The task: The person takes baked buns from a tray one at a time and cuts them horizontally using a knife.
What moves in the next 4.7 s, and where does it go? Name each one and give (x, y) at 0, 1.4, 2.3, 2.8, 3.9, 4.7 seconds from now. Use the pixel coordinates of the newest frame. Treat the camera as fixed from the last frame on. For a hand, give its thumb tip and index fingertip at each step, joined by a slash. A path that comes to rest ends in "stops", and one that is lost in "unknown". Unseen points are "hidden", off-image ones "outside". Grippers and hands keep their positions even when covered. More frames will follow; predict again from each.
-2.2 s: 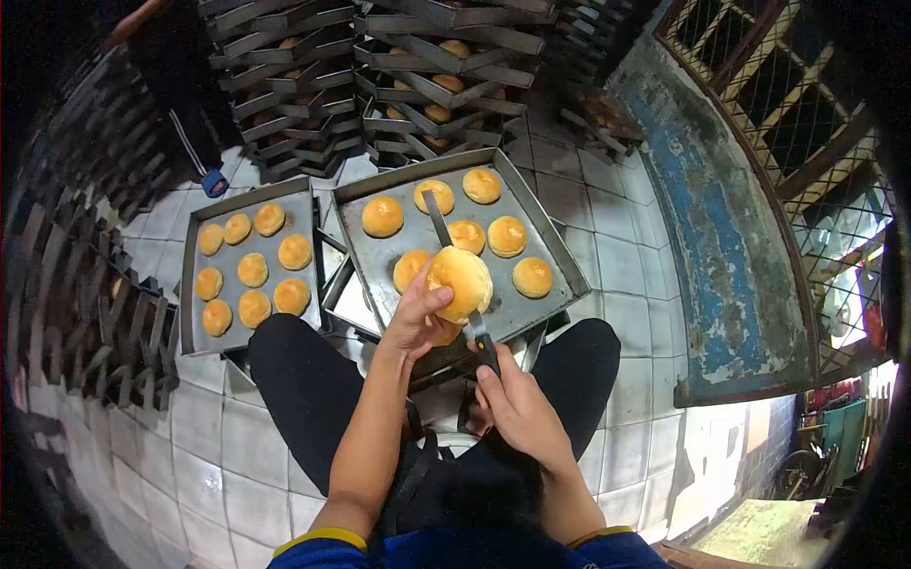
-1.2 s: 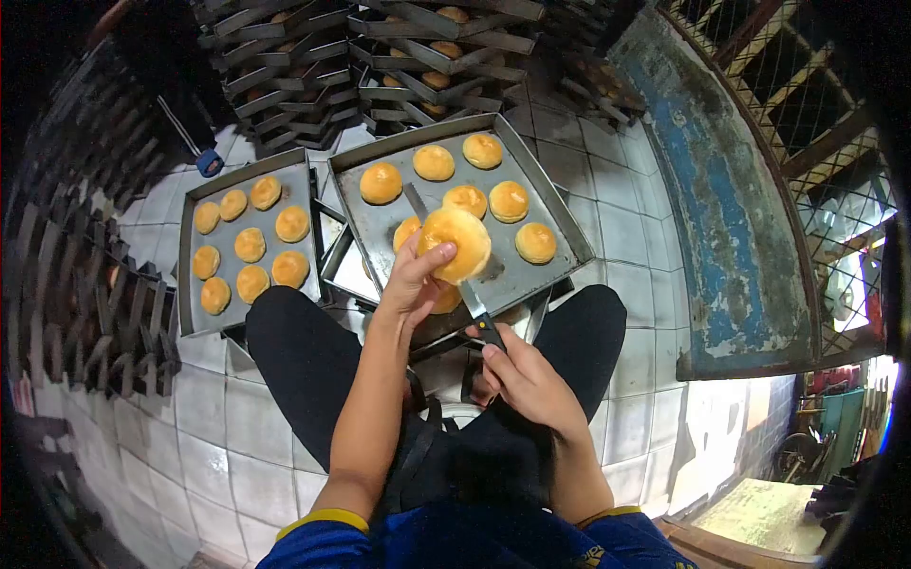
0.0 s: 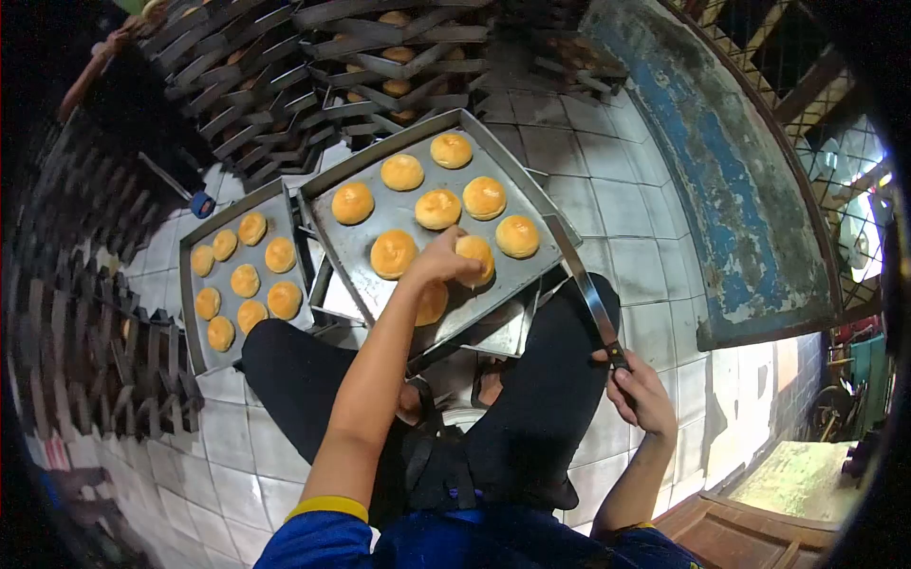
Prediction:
long serrated knife with black handle: (589, 296) (451, 282) (419, 307) (431, 300) (437, 268) (418, 295)
golden round bun: (517, 236) (387, 224) (371, 258) (398, 283) (407, 247) (424, 298)
left hand: (482, 267)/(466, 238) (357, 236)/(381, 212) (339, 245)/(360, 229) (378, 253)/(403, 248) (397, 254)/(400, 216) (418, 321)/(436, 257)
right hand: (615, 371)/(596, 359) (487, 373)/(471, 348) (455, 392)/(460, 364) (468, 384)/(458, 366) (467, 353)/(453, 332) (460, 371)/(446, 353)

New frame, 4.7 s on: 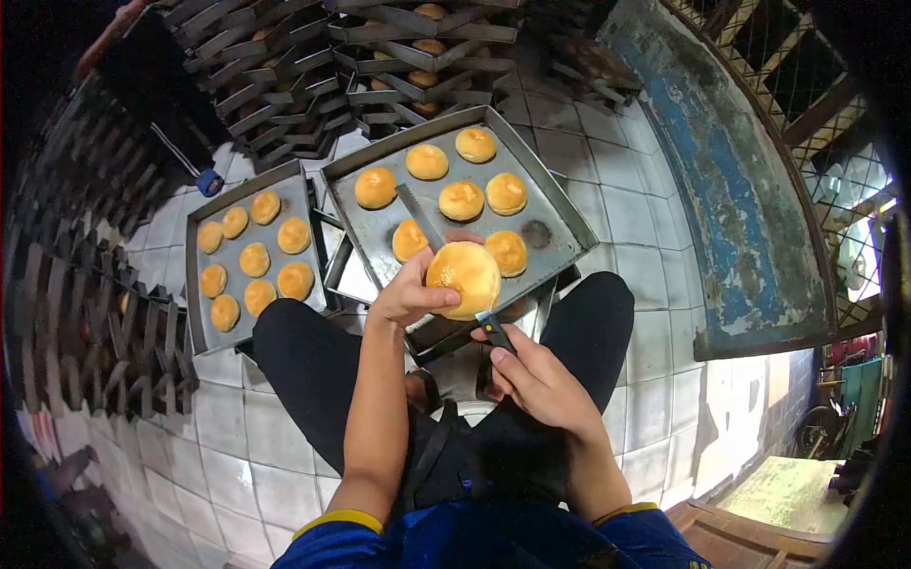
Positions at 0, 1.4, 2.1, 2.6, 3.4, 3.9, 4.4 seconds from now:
long serrated knife with black handle: (457, 277) (550, 333) (628, 275) (596, 261) (476, 253) (443, 262) (441, 272)
golden round bun: (463, 280) (446, 209) (545, 238) stops
golden round bun: (374, 188) (374, 188) (374, 188) (382, 182) (386, 169) (375, 206) (386, 210)
left hand: (459, 301)/(476, 241) (451, 198)/(448, 191) (432, 174)/(396, 154) (392, 198)/(361, 175) (359, 191)/(373, 164) (338, 194)/(371, 184) (347, 196)/(377, 185)
right hand: (497, 353)/(479, 336) (582, 384)/(564, 371) (640, 345)/(621, 334) (616, 338)/(598, 324) (507, 350)/(495, 323) (479, 357)/(476, 332) (477, 365)/(478, 339)

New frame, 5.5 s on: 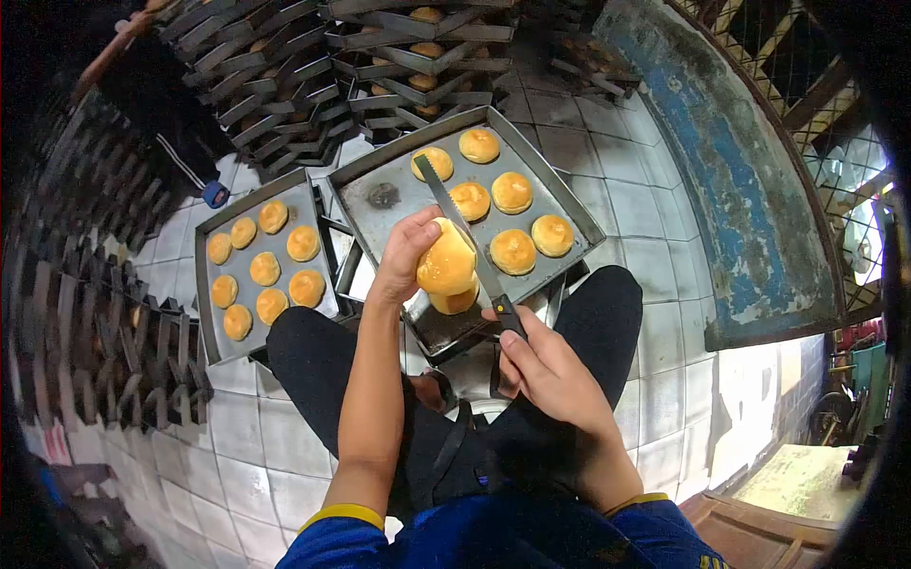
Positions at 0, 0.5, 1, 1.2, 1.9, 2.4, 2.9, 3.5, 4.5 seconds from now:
long serrated knife with black handle: (477, 256) (468, 270) (483, 235) (464, 268) (454, 259) (450, 262) (471, 246) (463, 281) (584, 251)
golden round bun: (446, 259) (441, 265) (449, 203) (408, 215) (435, 243) (444, 251) (452, 204) (432, 205) (409, 197)
left hand: (434, 224)/(457, 222) (432, 229)/(457, 229) (398, 193)/(443, 181) (360, 198)/(404, 184) (386, 202)/(446, 208) (386, 209)/(457, 214) (454, 216)/(453, 185) (418, 197)/(434, 196) (415, 181)/(377, 167)
right hand: (506, 338)/(491, 321) (506, 343)/(485, 323) (508, 321)/(502, 299) (497, 350)/(491, 329) (491, 335)/(479, 317) (491, 333)/(473, 311) (501, 322)/(500, 304) (489, 342)/(493, 330) (607, 329)/(589, 320)

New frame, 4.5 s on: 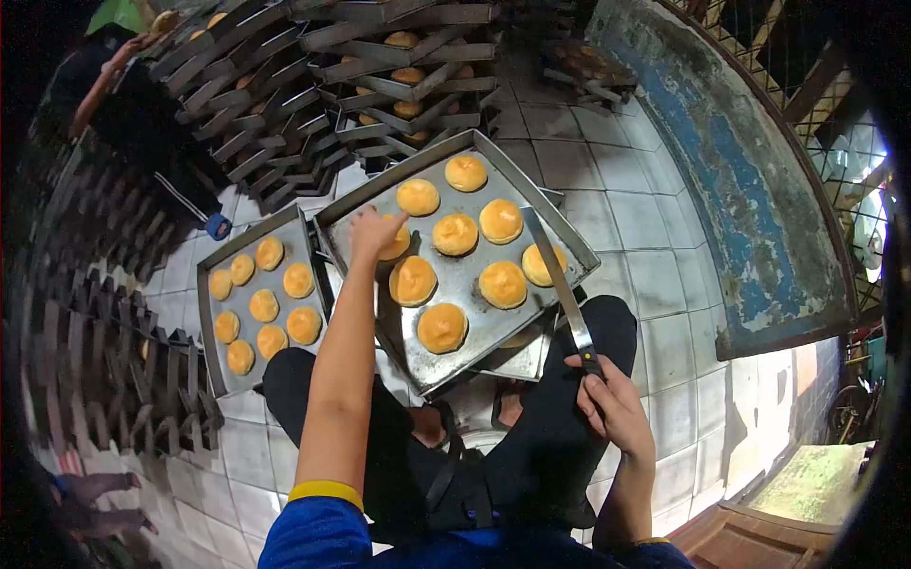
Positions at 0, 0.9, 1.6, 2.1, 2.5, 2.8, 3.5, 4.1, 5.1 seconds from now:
long serrated knife with black handle: (564, 293) (557, 273) (428, 317) (423, 333) (430, 339) (434, 341) (449, 323) (525, 235) (429, 297)
golden round bun: (417, 196) (443, 193) (369, 284) (376, 285) (383, 290) (383, 290) (418, 315) (456, 325) (371, 270)
left hand: (400, 217)/(362, 204) (429, 190)/(425, 171) (337, 254)/(356, 246) (347, 252)/(366, 245) (359, 252)/(377, 248) (361, 251)/(378, 249) (401, 262)/(415, 271) (425, 268)/(436, 272) (363, 285)/(366, 237)
right hand: (589, 376)/(571, 364) (579, 363)/(564, 345) (472, 411)/(471, 385) (468, 420)/(473, 395) (479, 429)/(485, 400) (483, 428)/(489, 400) (486, 408)/(476, 388) (481, 344)/(495, 309) (471, 406)/(469, 384)

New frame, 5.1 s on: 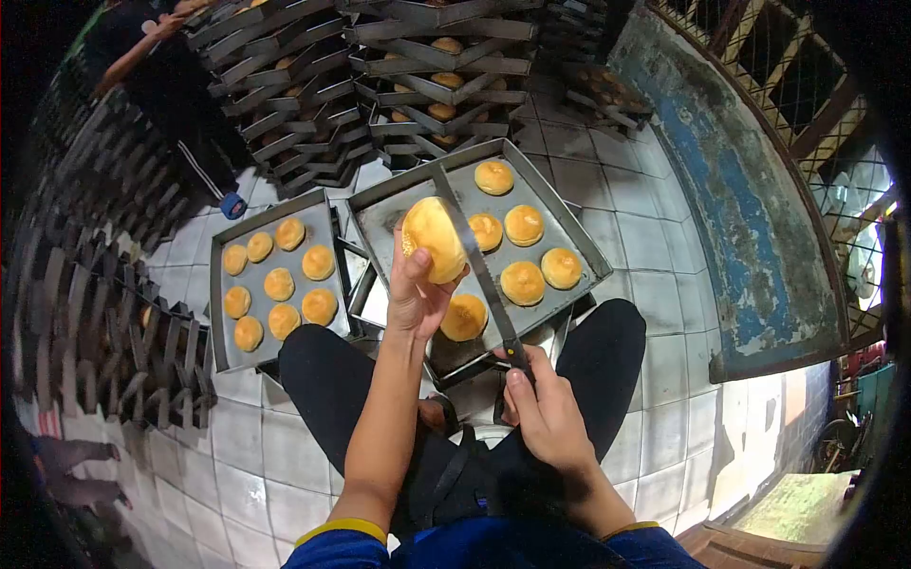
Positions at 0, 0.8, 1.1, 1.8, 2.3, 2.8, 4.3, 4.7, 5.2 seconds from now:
long serrated knife with black handle: (481, 270) (478, 283) (486, 272) (501, 287) (498, 312) (503, 274) (481, 303) (490, 292) (480, 293)
golden round bun: (433, 239) (426, 237) (443, 247) (456, 287) (451, 304) (464, 249) (475, 289) (484, 272) (471, 255)
left hand: (425, 251)/(421, 213) (428, 246)/(409, 212) (444, 260)/(430, 215) (461, 307)/(467, 255) (450, 321)/(461, 271) (454, 252)/(472, 236) (476, 292)/(482, 271) (487, 272)/(493, 256) (475, 247)/(477, 236)
right hand: (513, 372)/(508, 356) (513, 378)/(506, 360) (516, 369)/(512, 355) (542, 363)/(525, 360) (546, 376)/(526, 380) (531, 354)/(515, 350) (519, 362)/(502, 365) (520, 348)/(503, 353) (504, 358)/(487, 362)

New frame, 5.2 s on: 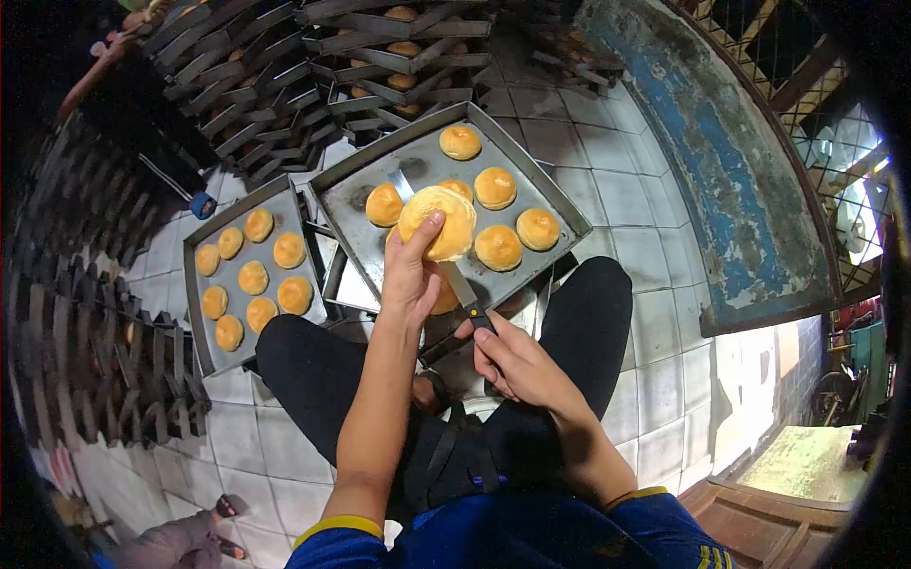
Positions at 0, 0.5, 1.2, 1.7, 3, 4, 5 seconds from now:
long serrated knife with black handle: (447, 263) (451, 275) (529, 281) (595, 244) (509, 219) (433, 253) (425, 261)
golden round bun: (437, 223) (448, 234) (401, 174) (422, 158) stops
golden round bun: (494, 188) (494, 188) (494, 188) (494, 188) (436, 164) (367, 198) (369, 206)
left hand: (437, 214)/(440, 202) (447, 228)/(453, 212) (399, 157)/(396, 159) (495, 176)/(483, 156) (419, 183)/(414, 138) (347, 208)/(354, 181) (366, 220)/(366, 183)
right hand: (479, 330)/(462, 335) (500, 334)/(481, 342) (575, 344)/(557, 352) (625, 311)/(591, 318) (550, 312)/(531, 304) (482, 354)/(481, 303) (483, 358)/(468, 302)

